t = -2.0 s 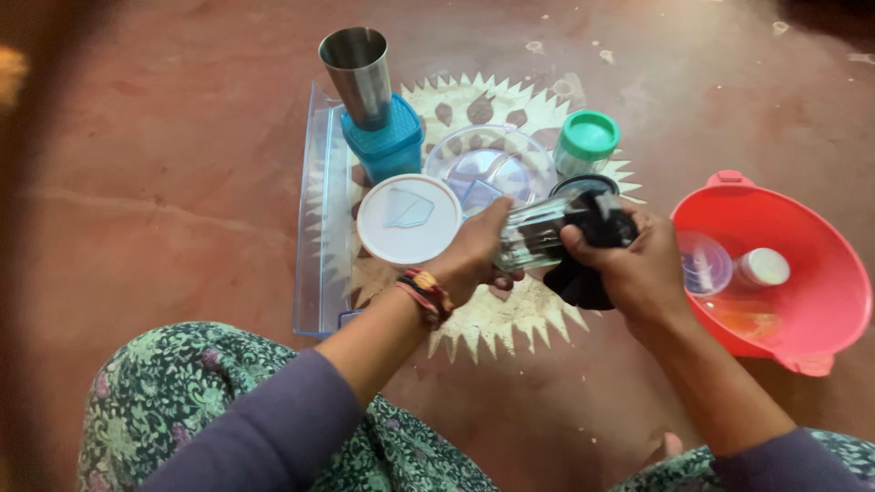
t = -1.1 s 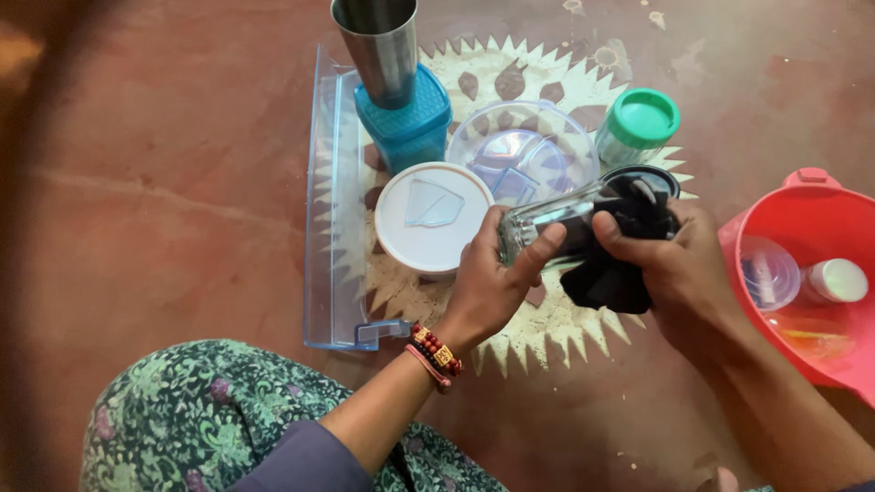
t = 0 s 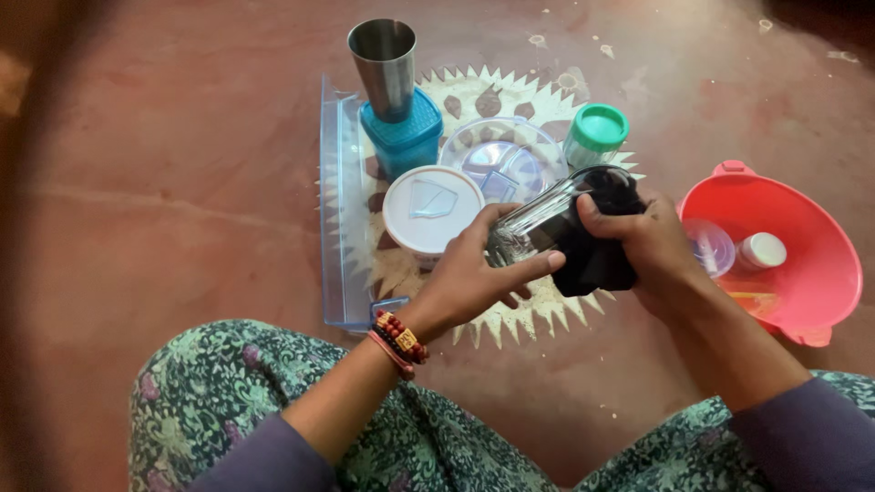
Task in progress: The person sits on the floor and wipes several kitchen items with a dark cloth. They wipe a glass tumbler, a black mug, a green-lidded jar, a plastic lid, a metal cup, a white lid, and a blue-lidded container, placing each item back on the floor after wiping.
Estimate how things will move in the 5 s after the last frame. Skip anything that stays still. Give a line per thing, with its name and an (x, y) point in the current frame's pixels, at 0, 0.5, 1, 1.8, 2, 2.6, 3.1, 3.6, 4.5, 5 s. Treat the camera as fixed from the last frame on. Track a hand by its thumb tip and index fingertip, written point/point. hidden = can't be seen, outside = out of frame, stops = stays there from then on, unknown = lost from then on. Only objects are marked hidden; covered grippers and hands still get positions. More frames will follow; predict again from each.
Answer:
clear ribbed glass tumbler: (540, 227) (499, 232) (531, 213) (511, 220) (523, 217) (526, 223) (525, 220) (622, 206) (683, 195) (684, 121)
dark cloth: (599, 235) (557, 264) (592, 232) (561, 248) (577, 238) (580, 245) (577, 235) (668, 208) (772, 167) (705, 180)
left hand: (555, 264)/(522, 213) (450, 197)/(502, 244) (533, 245)/(513, 180) (462, 202)/(492, 218) (480, 214)/(498, 212) (512, 239)/(494, 196) (481, 210)/(498, 241) (607, 261)/(615, 174) (730, 188)/(719, 181) (706, 90)/(630, 61)
right hand: (584, 201)/(579, 206) (528, 281)/(534, 239) (589, 194)/(581, 190) (526, 270)/(534, 230) (551, 227)/(556, 211) (568, 209)/(567, 205) (550, 224)/(557, 208) (660, 166)/(668, 171) (773, 118)/(777, 127) (768, 147)/(724, 123)

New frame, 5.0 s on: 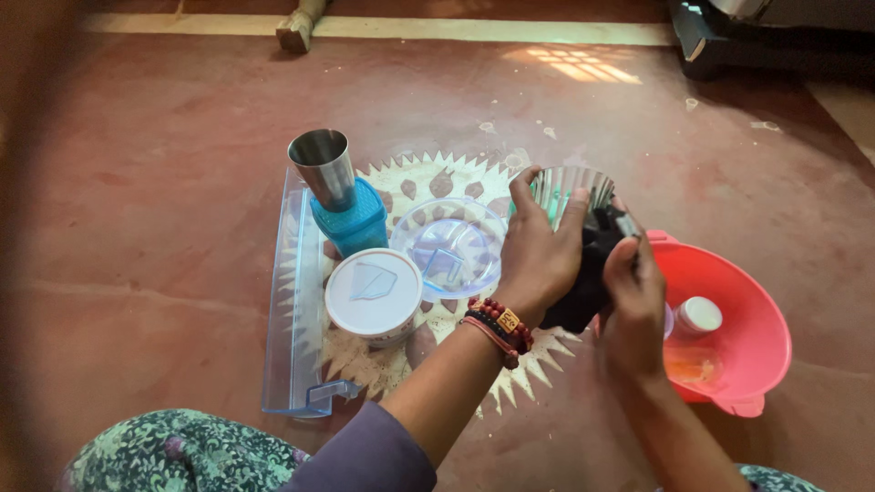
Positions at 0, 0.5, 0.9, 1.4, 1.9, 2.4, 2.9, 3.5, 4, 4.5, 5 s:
clear ribbed glass tumbler: (571, 212) (603, 257) (646, 222) (690, 282) (679, 297) (675, 303) (666, 285) (647, 287) (609, 303) stops
dark cloth: (591, 262) (633, 291) (688, 240) (741, 292) (728, 297) (727, 299) (726, 294) (701, 291) (680, 269) (579, 225) (559, 223)
black mug: (531, 260) (531, 260) (531, 260) (531, 260) (531, 260) (531, 260) (531, 260) (531, 260) (531, 260) (531, 260) (542, 278)
left hand: (585, 187)/(530, 161) (626, 245)/(566, 210) (672, 236)/(609, 201) (707, 297)/(679, 277) (698, 308)/(672, 287) (701, 301)/(679, 286) (615, 265)/(616, 251) (598, 278)/(596, 270) (575, 286)/(572, 276) (527, 246)/(530, 247) (541, 291)/(530, 233)
right hand: (627, 237)/(604, 213) (674, 229)/(633, 227) (702, 188)/(692, 194) (711, 273)/(728, 256) (698, 283)/(720, 254) (697, 282)/(715, 259) (698, 277)/(720, 254) (678, 272)/(691, 248) (664, 261)/(672, 242) (559, 230)/(569, 194) (543, 231)/(547, 200)

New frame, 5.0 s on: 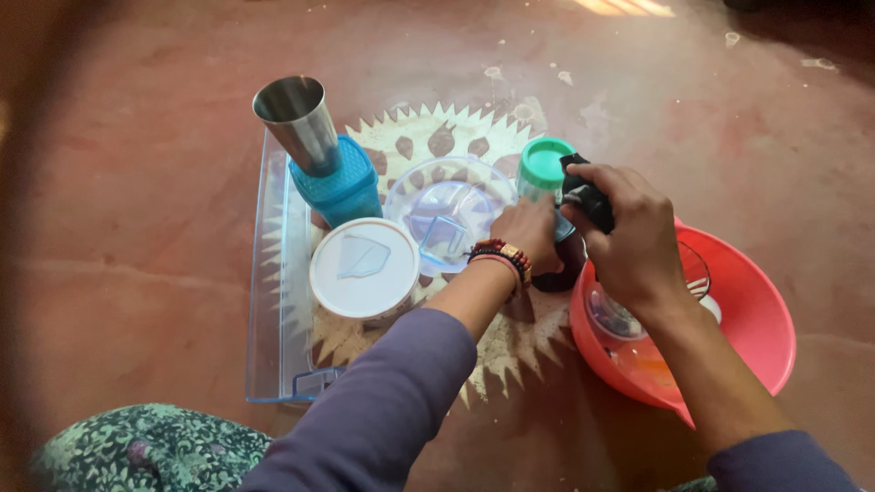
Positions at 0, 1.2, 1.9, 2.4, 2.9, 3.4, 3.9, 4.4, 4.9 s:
dark cloth: (587, 198) (514, 278) (469, 292) (484, 293) (479, 290) (536, 300) (532, 323) (488, 300) (529, 311)
black mug: (559, 256) (473, 318) (448, 322) (451, 325) (433, 318) (436, 302) (449, 294) (413, 288) (443, 316)
left hand: (559, 271)/(547, 204) (494, 345)/(476, 261) (472, 317)/(465, 274) (485, 336)/(461, 270) (478, 331)/(448, 249) (441, 276)/(436, 222) (436, 266)/(405, 228) (448, 287)/(432, 237) (465, 304)/(461, 259)
right hand: (567, 208)/(573, 170) (490, 287)/(496, 237) (462, 344)/(448, 267) (524, 334)/(470, 288) (516, 330)/(457, 294) (519, 250)/(497, 254) (508, 268)/(494, 267) (455, 311)/(481, 231) (516, 260)/(494, 240)

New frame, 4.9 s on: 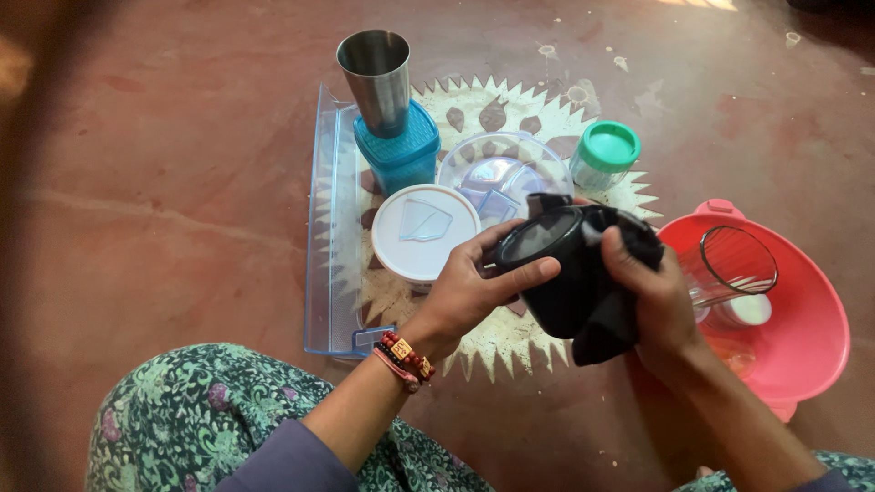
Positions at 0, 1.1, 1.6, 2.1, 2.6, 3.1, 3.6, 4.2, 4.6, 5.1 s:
dark cloth: (612, 280) (634, 256) (786, 209) (825, 188) outside hidden outside hidden outside (604, 61)
black mug: (554, 271) (552, 195) (672, 172) (705, 132) (683, 125) outside outside (765, 75) (586, 53) (544, 76)
left hand: (549, 268)/(533, 227) (561, 191)/(520, 160) (730, 146)/(674, 125) (816, 67)/(699, 77) (871, 134)/(712, 25) unknown
right hand: (611, 227)/(576, 208) (606, 242)/(612, 206) (788, 104)/(720, 132) (854, 62)/(792, 73) outside unknown

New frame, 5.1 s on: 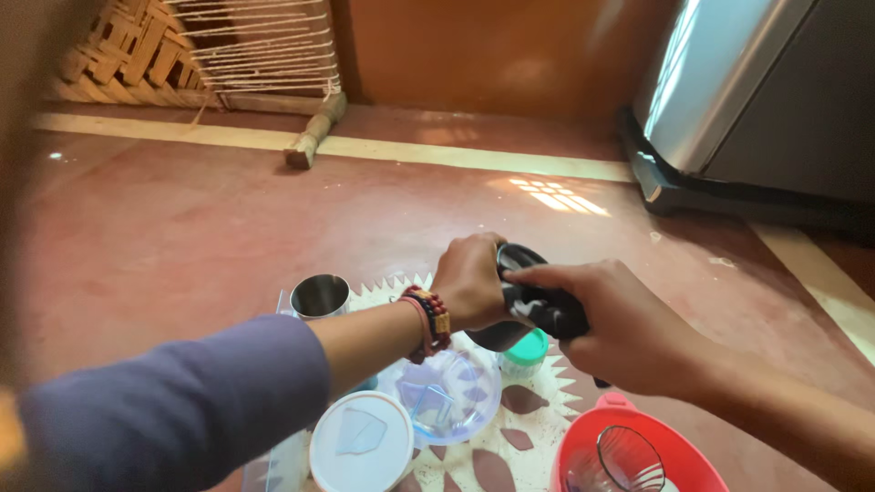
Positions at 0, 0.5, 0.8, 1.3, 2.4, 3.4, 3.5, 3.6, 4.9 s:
dark cloth: (547, 307) (538, 272) (561, 300) (586, 300) (592, 443) (586, 446) (588, 444) (591, 443) (597, 296)
black mug: (506, 301) (506, 303) (500, 297) (542, 365) (545, 451) (540, 455) (542, 454) (544, 453) (556, 454)
small jar with green lid: (524, 353) (524, 353) (524, 353) (524, 353) (524, 353) (524, 353) (524, 353) (524, 353) (575, 281)
left hand: (542, 312)/(513, 271) (536, 314)/(509, 272) (527, 320)/(497, 266) (562, 384)/(524, 315) (556, 474)/(552, 389) (543, 452)/(537, 399) (548, 432)/(539, 401) (546, 423)/(540, 404) (551, 317)/(552, 314)
right hand: (572, 338)/(504, 280) (558, 301)/(510, 258) (546, 308)/(520, 278) (552, 286)/(551, 263) (565, 424)/(548, 385) (565, 442)/(556, 411) (564, 438)/(558, 414) (569, 437)/(559, 410) (615, 294)/(607, 283)

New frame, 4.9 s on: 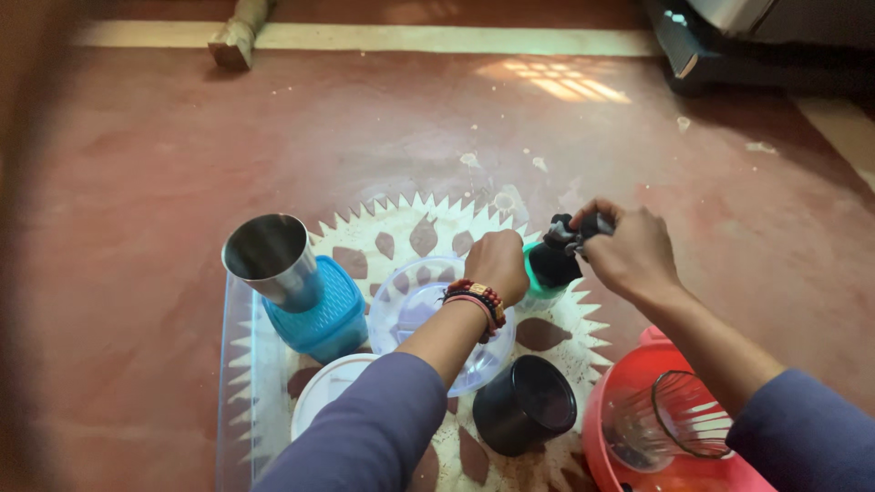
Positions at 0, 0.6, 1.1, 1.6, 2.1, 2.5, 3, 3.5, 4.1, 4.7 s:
dark cloth: (566, 246) (546, 238) (591, 218) (569, 259) (546, 288) (553, 316) (551, 290) (538, 283) (538, 278) (593, 267)
small jar with green lid: (544, 273) (539, 259) (567, 254) (502, 254) (500, 293) (496, 315) (495, 282) (490, 287) (505, 292) (492, 274)
left hand: (511, 267)/(513, 263) (544, 267)/(525, 234) (574, 293)/(554, 216) (523, 294)/(489, 211) (519, 330)/(506, 245) (506, 355)/(506, 266) (517, 324)/(498, 230) (494, 322)/(501, 236) (514, 330)/(501, 242) (518, 253)/(474, 258)
right hand: (588, 243)/(579, 228) (539, 258)/(547, 218) (576, 226)/(593, 217) (566, 268)/(575, 221) (535, 308)/(536, 214) (585, 352)/(510, 254) (576, 320)/(534, 213) (526, 289)/(526, 211) (579, 304)/(523, 211) (567, 268)/(576, 229)

